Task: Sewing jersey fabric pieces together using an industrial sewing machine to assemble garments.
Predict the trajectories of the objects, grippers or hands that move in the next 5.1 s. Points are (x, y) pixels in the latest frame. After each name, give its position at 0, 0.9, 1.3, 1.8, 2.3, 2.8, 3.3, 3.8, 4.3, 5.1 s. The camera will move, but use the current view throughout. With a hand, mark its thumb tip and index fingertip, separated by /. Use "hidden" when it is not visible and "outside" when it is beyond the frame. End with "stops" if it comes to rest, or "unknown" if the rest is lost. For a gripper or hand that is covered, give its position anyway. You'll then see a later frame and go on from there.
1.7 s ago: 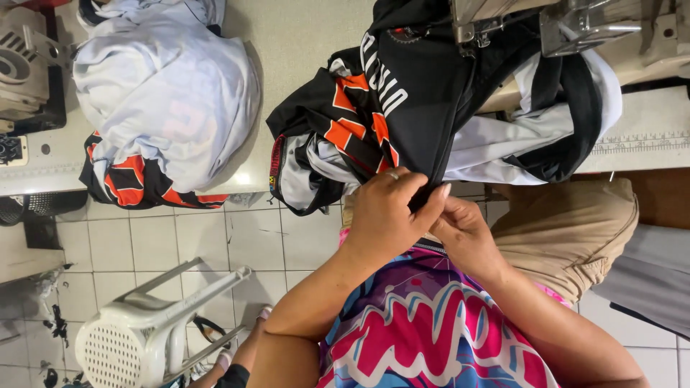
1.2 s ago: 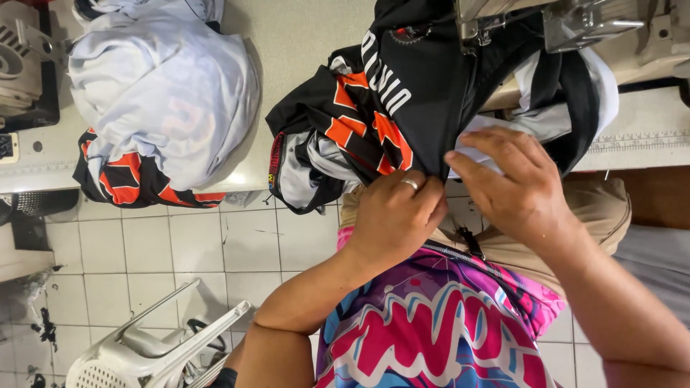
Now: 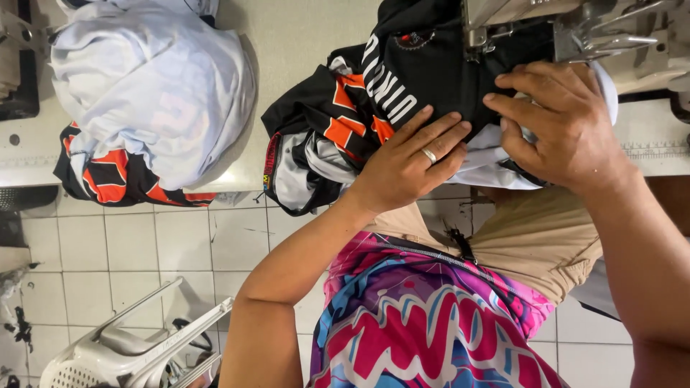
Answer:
black, white and orange number 23 jersey: (415, 108) (408, 103) (401, 102) (398, 99) (409, 107) (425, 113) (420, 114) (416, 113) (412, 102) (402, 98)
left hand: (462, 152)/(461, 148) (460, 123)/(468, 115) (456, 112)/(466, 107) (479, 125)/(472, 89) (468, 104)/(461, 80) (413, 73)/(436, 51) (458, 197)/(439, 191) (438, 205)/(441, 197) (477, 113)/(483, 101) (443, 138)/(473, 107)
right hand: (508, 110)/(490, 101) (498, 116)/(482, 98) (503, 107)/(485, 79) (503, 98)/(479, 72) (467, 151)/(466, 121) (438, 199)/(432, 196) (429, 216)/(419, 229) (467, 177)/(455, 174) (467, 177)/(467, 186) (468, 166)/(462, 171)

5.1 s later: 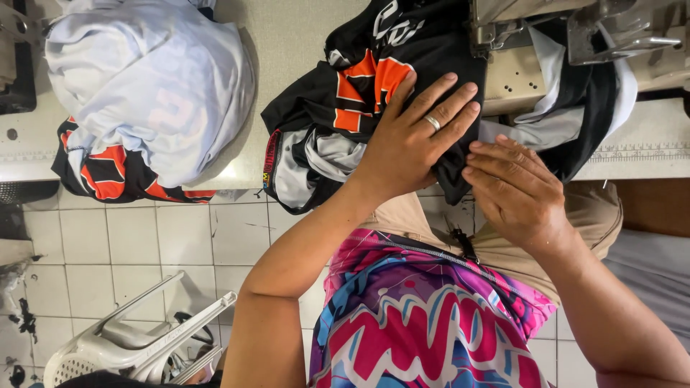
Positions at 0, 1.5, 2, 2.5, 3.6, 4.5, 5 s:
left hand: (445, 138)/(477, 106) (450, 141)/(468, 147) (453, 144)/(466, 148) (479, 185)/(460, 151) (478, 154)/(479, 92) (467, 95)/(460, 35) (460, 92)/(469, 14)
right hand: (471, 168)/(464, 173) (476, 127)/(468, 119) (469, 135)/(467, 134) (473, 149)/(477, 156) (472, 144)/(482, 153) (485, 98)/(483, 113) (471, 108)/(480, 97)

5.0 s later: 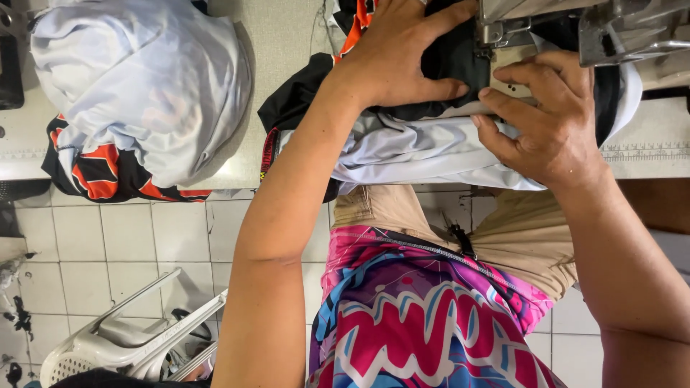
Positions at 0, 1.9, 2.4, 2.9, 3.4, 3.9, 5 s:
black, white and orange number 23 jersey: (399, 102) (379, 101) (374, 91) (377, 150) (412, 143) (372, 151) (371, 136)
black-handled scissors: hidden outside outside outside outside (634, 234) outside
left hand: (464, 90)/(475, 9) outside outside outside (384, 89)/(374, 87) (373, 94)/(367, 75) (538, 158)/(503, 122)

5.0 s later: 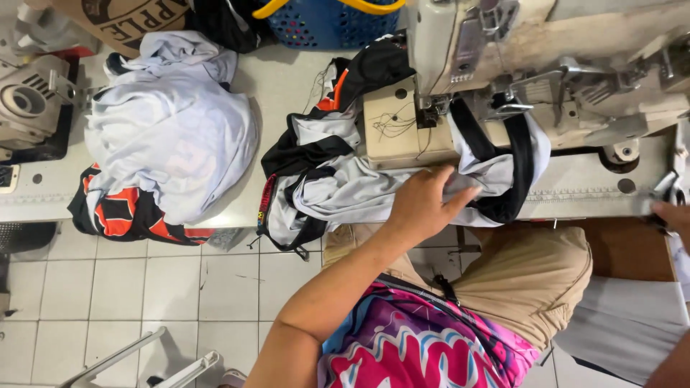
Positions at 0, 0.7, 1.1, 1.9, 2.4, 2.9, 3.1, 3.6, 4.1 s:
black, white and orange number 23 jersey: (350, 178) (369, 185) (386, 170) (383, 147) (372, 139) (356, 127) (354, 129) (358, 131) (358, 125)
black-handled scissors: (675, 185) (650, 183) (635, 182) (635, 182) (635, 182) (635, 182) (635, 182) (635, 182) hidden
left hand: (475, 192)/(453, 169) (357, 242)/(347, 249) (400, 171)/(400, 152) (395, 86)/(375, 54) (406, 100)/(392, 70) (338, 51)/(339, 60) (379, 60)/(380, 45) (436, 146)/(410, 98) (440, 156)/(425, 86)
right hand: (656, 202)/(685, 227) (482, 135)/(513, 157) (537, 57)/(503, 68) (476, 118)/(511, 123) (450, 166)/(450, 139) (440, 179)/(444, 131) (441, 179)/(459, 117) (433, 183)/(442, 138) (433, 187)/(434, 135)

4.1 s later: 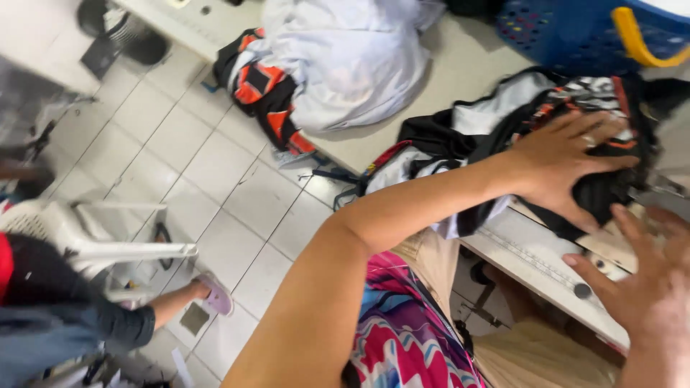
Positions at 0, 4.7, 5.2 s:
inside-out white and black jersey: hidden (385, 37) (450, 87)
left hand: (595, 233)/(635, 160) outside unknown
right hand: (567, 257)/(616, 213) (577, 201)/(650, 147) (525, 172)/(546, 165)

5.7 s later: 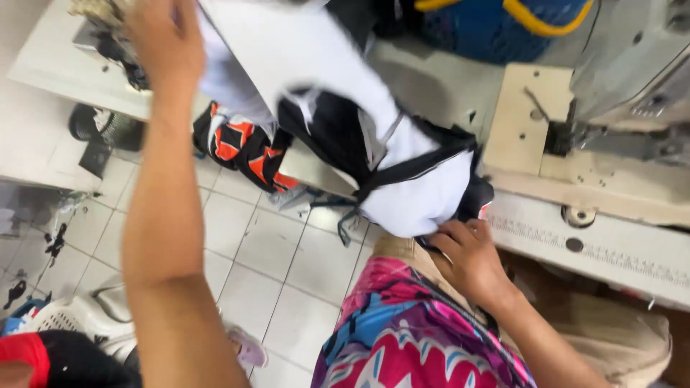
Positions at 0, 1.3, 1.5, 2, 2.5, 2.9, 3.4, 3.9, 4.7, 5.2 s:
inside-out white and black jersey: (356, 124) (368, 129) (394, 179) (386, 172) (403, 167) (408, 166) (413, 166) (404, 168) (421, 166) (420, 165)
left hand: outside/(180, 15) (378, 4)/outside (402, 98)/(415, 91) (408, 141)/(421, 121) (423, 132)/(425, 131) (423, 128)/(431, 126) (430, 136)/(446, 129) (449, 131)/(431, 124) (556, 146)/(566, 136) (549, 182)/(571, 162)
right hand: (433, 245)/(432, 242) (463, 288)/(465, 287) (514, 278)/(515, 278) (427, 158)/(430, 150) (505, 157)/(495, 165) (517, 170)/(524, 160) (498, 181)/(521, 170) (510, 180)/(520, 174) (521, 244)/(513, 258) (529, 247)/(521, 257)

